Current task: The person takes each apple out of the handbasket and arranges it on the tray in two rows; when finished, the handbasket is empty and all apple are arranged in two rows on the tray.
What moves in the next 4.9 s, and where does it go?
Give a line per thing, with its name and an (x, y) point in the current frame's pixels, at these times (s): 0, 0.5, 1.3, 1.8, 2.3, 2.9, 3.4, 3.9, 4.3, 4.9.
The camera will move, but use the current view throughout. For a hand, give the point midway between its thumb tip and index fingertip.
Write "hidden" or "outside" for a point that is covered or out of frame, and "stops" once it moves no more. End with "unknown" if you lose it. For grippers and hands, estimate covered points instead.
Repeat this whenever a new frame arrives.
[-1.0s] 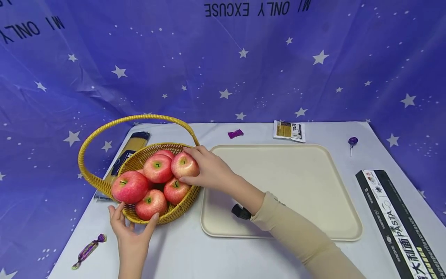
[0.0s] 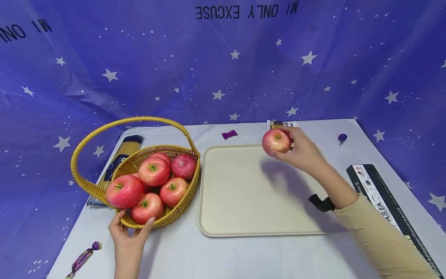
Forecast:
red and yellow apple: (277, 143) (306, 152) stops
red apple: (154, 171) (154, 171) (154, 171) (154, 171) (155, 168) (234, 150) (273, 152) stops
right hand: (276, 142) (307, 149) (237, 147) (151, 172) (150, 168) (230, 151) (271, 149) (265, 144) (208, 157) (129, 191)

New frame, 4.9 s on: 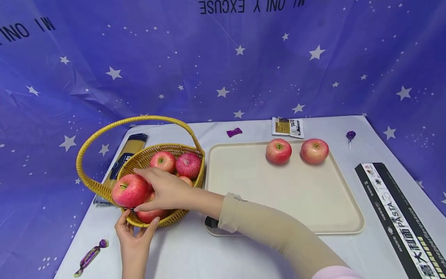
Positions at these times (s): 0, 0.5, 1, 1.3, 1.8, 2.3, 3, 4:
red apple: (130, 191) (129, 191) (154, 176) (203, 156) (243, 151) stops
red apple: (185, 181) (185, 181) (185, 181) (185, 181) (185, 181) (185, 181) (185, 181) (171, 181)
right hand: (133, 190) (125, 191) (151, 175) (203, 156) (242, 150) (242, 149) (176, 179) (169, 181)

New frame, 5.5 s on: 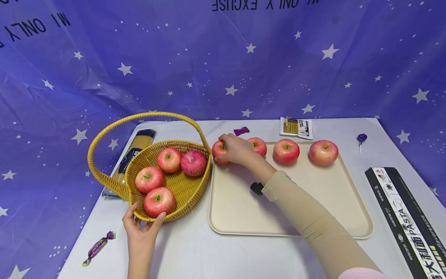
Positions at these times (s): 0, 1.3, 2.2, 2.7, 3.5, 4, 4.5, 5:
red apple: (160, 202) (157, 202) (209, 167) (313, 169) (338, 186) stops
mottled magenta apple: (194, 163) (194, 163) (194, 163) (194, 163) (194, 163) (194, 163) (189, 165) (177, 175)
right hand: (216, 149) (155, 202) (209, 167) (314, 168) (343, 182) (269, 166) (188, 166) (177, 175)

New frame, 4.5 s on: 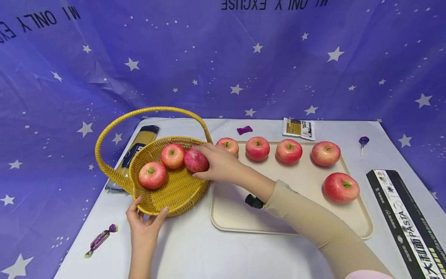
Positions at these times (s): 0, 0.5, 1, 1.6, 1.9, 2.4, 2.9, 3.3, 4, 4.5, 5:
mottled magenta apple: (196, 160) (182, 171) (190, 162) (284, 175) (294, 179) (296, 180) (298, 175) stops
red apple: (173, 156) (173, 156) (173, 156) (173, 156) (173, 156) (173, 156) (173, 156) (173, 156) (172, 156) (190, 159) (252, 172)
right hand: (192, 163) (181, 171) (189, 163) (282, 173) (294, 179) (296, 172) (247, 161) (178, 159) (169, 156) (187, 159) (247, 173)

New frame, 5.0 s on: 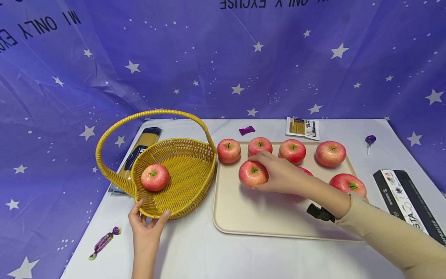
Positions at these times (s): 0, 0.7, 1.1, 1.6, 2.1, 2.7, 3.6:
red apple: (155, 177) (155, 177) (155, 177) (155, 177) (152, 178) (156, 180) (225, 181)
right hand: (248, 175) (255, 178) (227, 158) (156, 177) (146, 176) (154, 180) (222, 181)

